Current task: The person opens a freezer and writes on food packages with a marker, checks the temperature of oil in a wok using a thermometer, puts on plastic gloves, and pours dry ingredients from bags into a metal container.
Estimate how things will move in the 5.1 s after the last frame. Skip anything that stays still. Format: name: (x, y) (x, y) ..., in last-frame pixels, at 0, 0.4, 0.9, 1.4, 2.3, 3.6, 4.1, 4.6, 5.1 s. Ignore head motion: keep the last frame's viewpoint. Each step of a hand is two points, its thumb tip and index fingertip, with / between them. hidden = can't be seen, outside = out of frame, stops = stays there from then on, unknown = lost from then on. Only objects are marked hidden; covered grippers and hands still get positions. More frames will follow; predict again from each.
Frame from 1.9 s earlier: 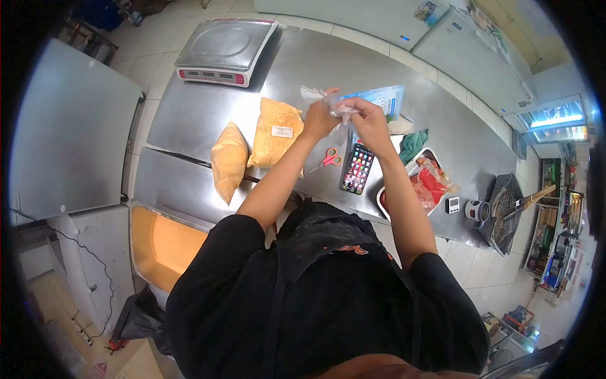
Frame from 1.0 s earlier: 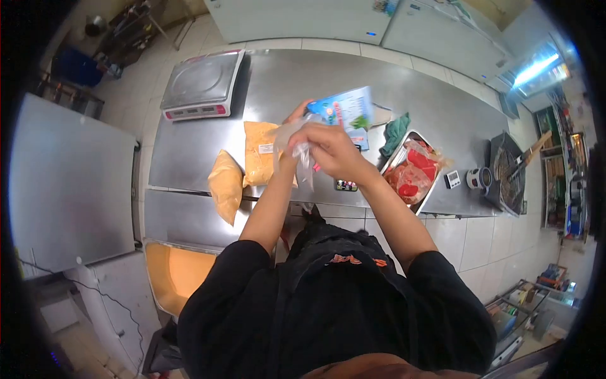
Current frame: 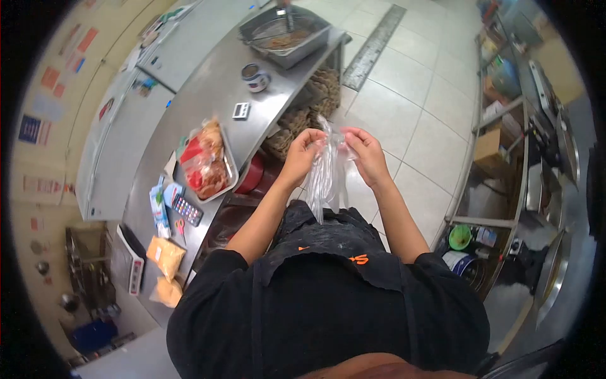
left hand: (324, 142)/(326, 139) (380, 115)/(379, 123) (408, 71)/(405, 76) (445, 54)/(442, 56) (476, 43)/(472, 42) (517, 62)/(517, 62) (520, 69)/(521, 70) (513, 52)/(517, 53) (498, 41)/(503, 45)
right hand: (352, 133)/(346, 130) (394, 116)/(397, 106) (423, 83)/(427, 71) (447, 56)/(448, 56) (491, 42)/(497, 39) (533, 67)/(532, 69) (542, 81)/(544, 87) (535, 76)/(533, 77) (498, 54)/(502, 62)

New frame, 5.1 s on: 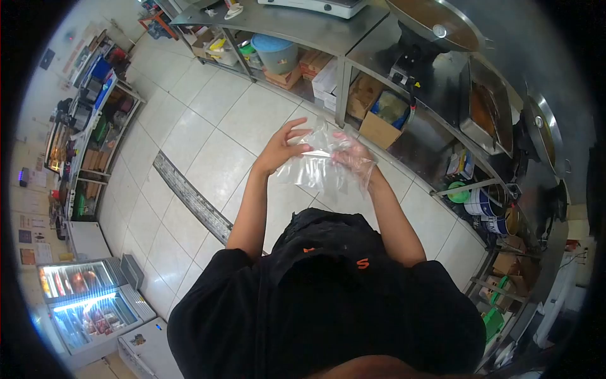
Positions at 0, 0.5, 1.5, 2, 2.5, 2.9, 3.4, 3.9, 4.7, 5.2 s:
dial probe thermometer: (439, 31) (439, 31) (439, 31) (439, 31) (439, 31) (439, 31) (439, 31) (439, 31) (439, 23) (404, 6)
round mesh skimmer: (491, 107) (491, 107) (491, 107) (491, 107) (491, 107) (491, 107) (491, 107) (494, 90) (503, 28) (482, 7)
left hand: (310, 146)/(308, 122) (303, 170)/(303, 172) (329, 164)/(337, 160) (324, 102)/(372, 90) (349, 57)/(371, 28) (352, 36)/(371, 24) (357, 76)/(344, 62) (433, 16)/(433, 9) (440, 20)/(438, 19) (403, 4)/(402, 2)
right hand: (334, 157)/(338, 136) (358, 162)/(361, 148) (346, 159)/(350, 160) (364, 143)/(362, 138) (396, 136)/(390, 126) (388, 119)/(379, 112) (491, 142)/(496, 144) (501, 158)/(506, 144) (525, 77)/(525, 70) (509, 43)/(509, 38)

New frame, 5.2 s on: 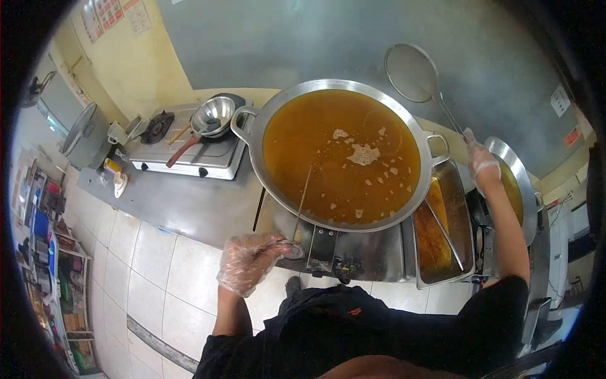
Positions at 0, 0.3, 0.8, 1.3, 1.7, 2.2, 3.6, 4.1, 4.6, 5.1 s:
dial probe thermometer: (293, 249) (288, 236) (273, 237) (256, 230) (256, 231) (282, 223) (270, 247) (283, 234) (332, 242) (357, 234)
round mesh skimmer: (417, 80) (400, 93) (390, 177) (317, 173) (321, 177) (359, 174) (322, 174) (328, 184) (399, 185) (476, 183)
left hand: (289, 251)/(285, 243) (283, 236)/(279, 229) (268, 237)/(265, 229) (250, 230)/(245, 222) (248, 230)/(242, 223) (276, 223)/(270, 215) (266, 248)/(260, 240) (279, 235)/(271, 225) (327, 239)/(324, 234) (358, 227)/(352, 222)
right hand: (473, 151)/(470, 134) (467, 158)/(465, 149) (431, 191)/(429, 188) (400, 228)/(396, 223) (408, 241)/(400, 234) (442, 256)/(434, 246) (411, 224)/(402, 221) (416, 245)/(411, 237) (470, 262)/(463, 251) (483, 278)/(484, 264)

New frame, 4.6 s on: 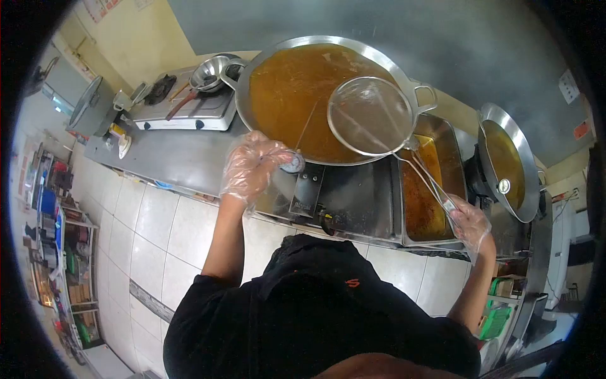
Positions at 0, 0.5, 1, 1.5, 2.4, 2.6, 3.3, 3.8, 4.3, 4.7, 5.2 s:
dial probe thermometer: (293, 162) (326, 164) (329, 160) (329, 160) hidden hidden hidden hidden hidden hidden hidden
round mesh skimmer: (375, 122) (464, 132) (439, 170) (447, 161) hidden hidden hidden hidden hidden hidden hidden
left hand: (287, 159)/(285, 153) (326, 157)/(321, 152) (361, 224)/(373, 186) (340, 262)/(357, 219) (388, 288)/(387, 280) (400, 292)/(397, 287) outside outside outside stops
right hand: (453, 210)/(447, 199) (473, 239)/(475, 224) (454, 253)/(457, 233) (420, 250)/(435, 242) (333, 367)/(333, 366) (371, 376)/(366, 376) outside outside outside outside outside

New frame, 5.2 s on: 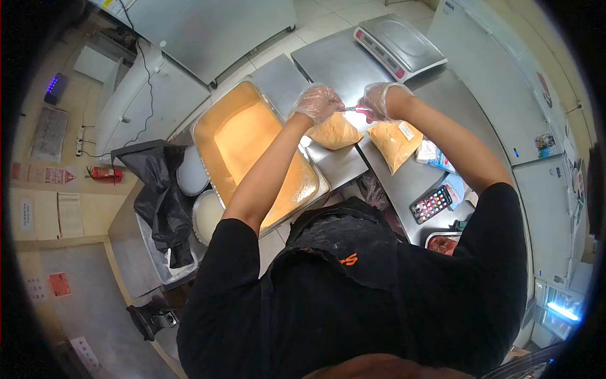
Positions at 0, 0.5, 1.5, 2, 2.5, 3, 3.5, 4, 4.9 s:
pink-handled scissors: (360, 110) (348, 117) (336, 120) (330, 121) (324, 125) (356, 148) (383, 170) (418, 171) (414, 177)
clear bag of orange powder: (334, 132) (337, 133) (326, 134) (318, 133) (321, 136) (323, 141) (325, 137) stops
left hand: (342, 107)/(338, 105) (341, 106)/(337, 105) (320, 101)/(318, 101) (309, 93)/(304, 99) (324, 105)/(318, 107) (324, 96)/(321, 98) (307, 84)/(305, 86) (312, 125)/(312, 101) (303, 118)/(296, 117)
right hand: (373, 120)/(370, 109) (359, 121)/(360, 113) (330, 133)/(328, 122) (341, 135)/(348, 124) (336, 141)/(341, 129) (320, 139)/(331, 134) (380, 179)/(384, 173) (408, 180)/(410, 180) (321, 143)/(319, 134)

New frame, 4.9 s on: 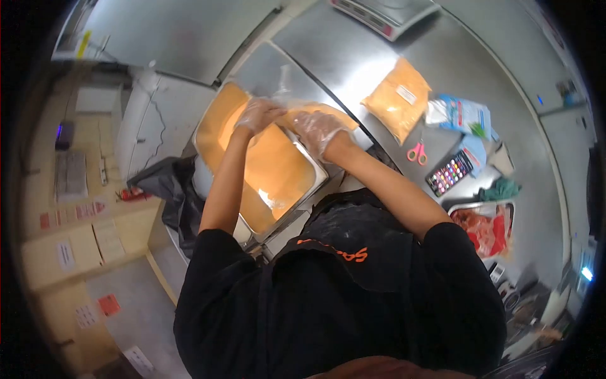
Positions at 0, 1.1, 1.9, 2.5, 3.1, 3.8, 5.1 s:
clear bag of orange powder: (317, 119) (302, 111) (195, 98) (213, 141) (201, 164) (202, 151) (199, 164)
left hand: (284, 110)/(279, 109) (292, 90)/(293, 91) (158, 73)/(166, 65) (218, 197)/(215, 191) (192, 166)/(191, 153) (209, 144)/(198, 133) (179, 153)/(175, 147)
right hand: (307, 131)/(303, 123) (309, 130)/(310, 124) (294, 102)/(290, 102) (220, 118)/(220, 107) (204, 167)/(189, 136) (207, 145)/(210, 140) (188, 138)/(180, 137)

